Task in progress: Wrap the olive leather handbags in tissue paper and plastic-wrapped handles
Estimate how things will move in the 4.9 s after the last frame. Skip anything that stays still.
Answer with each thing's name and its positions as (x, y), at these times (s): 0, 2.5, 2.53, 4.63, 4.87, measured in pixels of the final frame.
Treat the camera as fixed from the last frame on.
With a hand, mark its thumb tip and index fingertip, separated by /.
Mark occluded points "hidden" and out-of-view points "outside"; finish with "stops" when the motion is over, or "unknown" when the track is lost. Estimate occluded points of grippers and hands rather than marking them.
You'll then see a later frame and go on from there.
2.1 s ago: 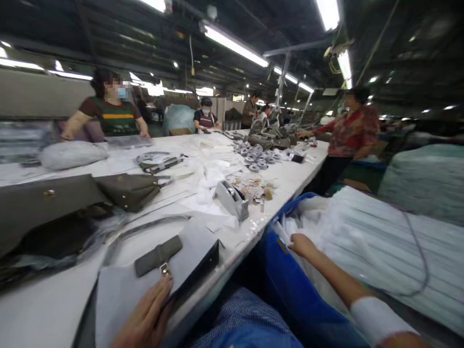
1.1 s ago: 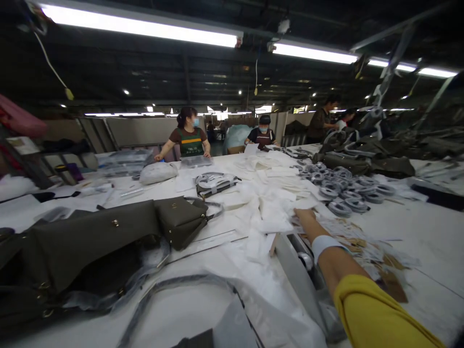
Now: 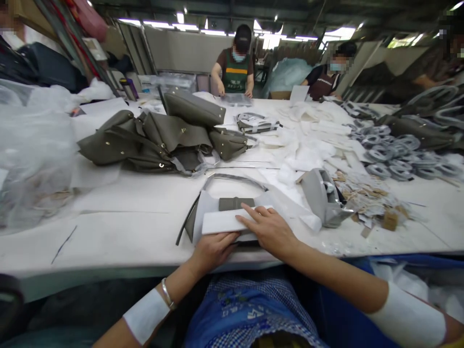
flat white foam pad: (228, 221) (238, 223) stops
bunch of white tissue strips: (301, 157) (199, 141) (187, 146) (179, 199) (179, 199)
left hand: (234, 245)/(240, 233) (242, 234)/(245, 222) (243, 235)/(245, 222) (243, 240)/(254, 225) (246, 242)/(255, 225)
right hand: (255, 227)/(237, 216) (195, 92)/(198, 94) (180, 97)/(184, 98) unknown

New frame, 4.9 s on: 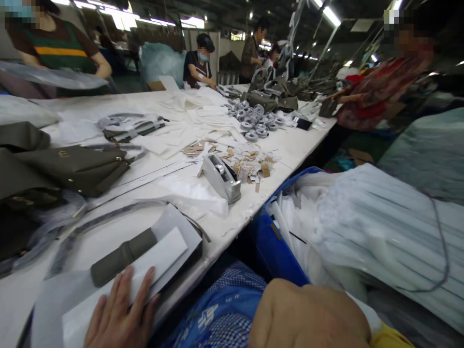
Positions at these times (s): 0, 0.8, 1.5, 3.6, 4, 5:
white foam tube: hidden (385, 252) (343, 221) (292, 184) (271, 184) outside

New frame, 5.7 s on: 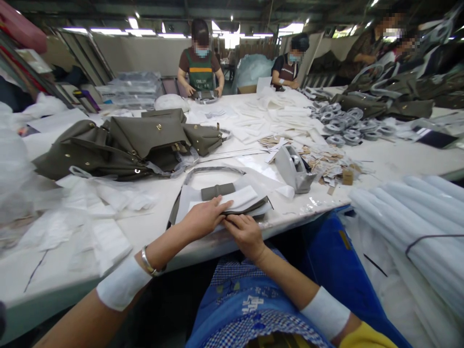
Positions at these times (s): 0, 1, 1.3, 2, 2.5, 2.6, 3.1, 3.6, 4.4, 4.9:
olive handbag with tissue-covered flap: (220, 202) (218, 202) (218, 202) (218, 203) (213, 201) (213, 200) (207, 194) (200, 193) stops
flat white foam pad: (223, 202) (222, 205) (222, 205) (221, 204) (214, 200) (213, 199) (204, 193) (197, 194) (198, 193) (194, 192)
white foam tube: (236, 214) hidden hidden hidden hidden hidden (235, 197) (233, 193) (232, 193) (229, 188)
long white tissue strip: hidden hidden hidden (267, 167) (267, 167) (267, 167) (267, 167) (272, 164) (276, 178) (264, 180)
left hand: (223, 216)/(231, 202) (222, 222)/(233, 207) (227, 221)/(240, 206) (224, 219)/(238, 205) (226, 217)/(232, 200) (223, 216)/(231, 200) (213, 209)/(218, 191) (211, 207)/(212, 189) (212, 206)/(213, 189) (211, 205)/(207, 186)
right hand: (228, 225)/(220, 220) (255, 211)/(241, 205) (254, 212)/(242, 205) (258, 204)/(255, 199) (251, 194)/(251, 189) (253, 195)/(251, 190) (278, 184)/(279, 180) (275, 145)/(272, 150) (286, 186)/(283, 180) (266, 185)/(264, 191)

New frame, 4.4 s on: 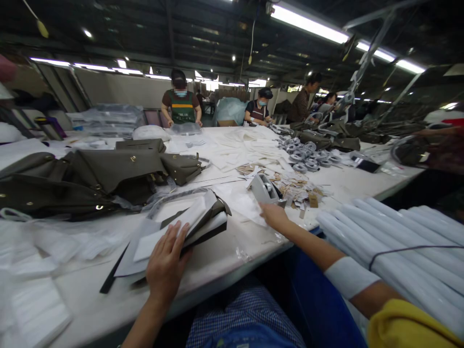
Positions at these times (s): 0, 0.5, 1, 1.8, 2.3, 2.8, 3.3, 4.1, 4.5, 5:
olive handbag with tissue-covered flap: (174, 232) (172, 231) (171, 232) (173, 229) (184, 233) (192, 235) (189, 238) stops
flat white foam pad: (170, 231) (165, 230) (165, 229) (166, 227) (184, 229) (195, 238) (191, 241) stops
long white tissue strip: (251, 208) (236, 216) (231, 221) (222, 231) (234, 217) (221, 222) (212, 211) (208, 211) (206, 228) (210, 243)
left hand: (187, 245)/(187, 225) (185, 243)/(181, 223) (184, 243)/(180, 223) (185, 243)/(179, 222) (192, 249)/(200, 228) (203, 255)/(214, 239) (215, 256)/(219, 237) (210, 263)/(216, 239) (208, 259)/(213, 238) (212, 257)/(217, 239)
right hand: (263, 214)/(259, 208) (242, 217)/(241, 222) (229, 233)/(231, 218) (211, 245)/(211, 227) (243, 222)/(236, 216) (225, 246)/(215, 235) (212, 210)/(212, 212) (208, 207)/(207, 206) (225, 238)/(212, 240) (223, 254)/(216, 252)

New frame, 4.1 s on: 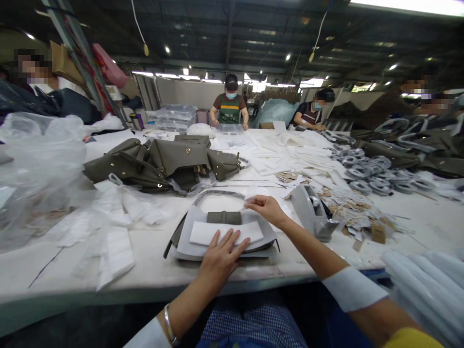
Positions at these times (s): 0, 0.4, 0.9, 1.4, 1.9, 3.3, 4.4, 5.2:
long white tissue strip: (249, 211) (247, 228) (252, 246) (253, 247) (254, 246) (252, 269) (262, 284) (252, 235)
left hand: (239, 261)/(249, 240) (238, 256)/(246, 238) (242, 256)/(250, 240) (242, 256)/(250, 242) (240, 255)/(250, 240) (249, 251)/(254, 238) (247, 250)/(254, 238) (242, 248)/(250, 237)
right hand: (245, 207)/(244, 205) (259, 242)/(246, 239) (256, 257)/(250, 253) (241, 223)/(240, 220) (261, 261)/(252, 243) (269, 281)/(255, 272) (274, 286)/(256, 283) (245, 228)/(247, 225)

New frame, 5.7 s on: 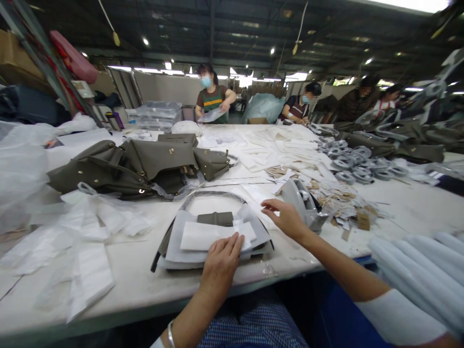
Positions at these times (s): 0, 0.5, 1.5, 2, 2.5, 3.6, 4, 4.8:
small piece of clear tape: hidden hidden (322, 236) (262, 229) (236, 228) (232, 214) (236, 222) hidden
right hand: (264, 209)/(263, 206) (305, 195)/(307, 203) (321, 230)/(325, 230) (265, 234)/(264, 233) (239, 230)/(237, 230) (234, 216)/(230, 212) (236, 230)/(228, 215) (239, 226)/(232, 215)

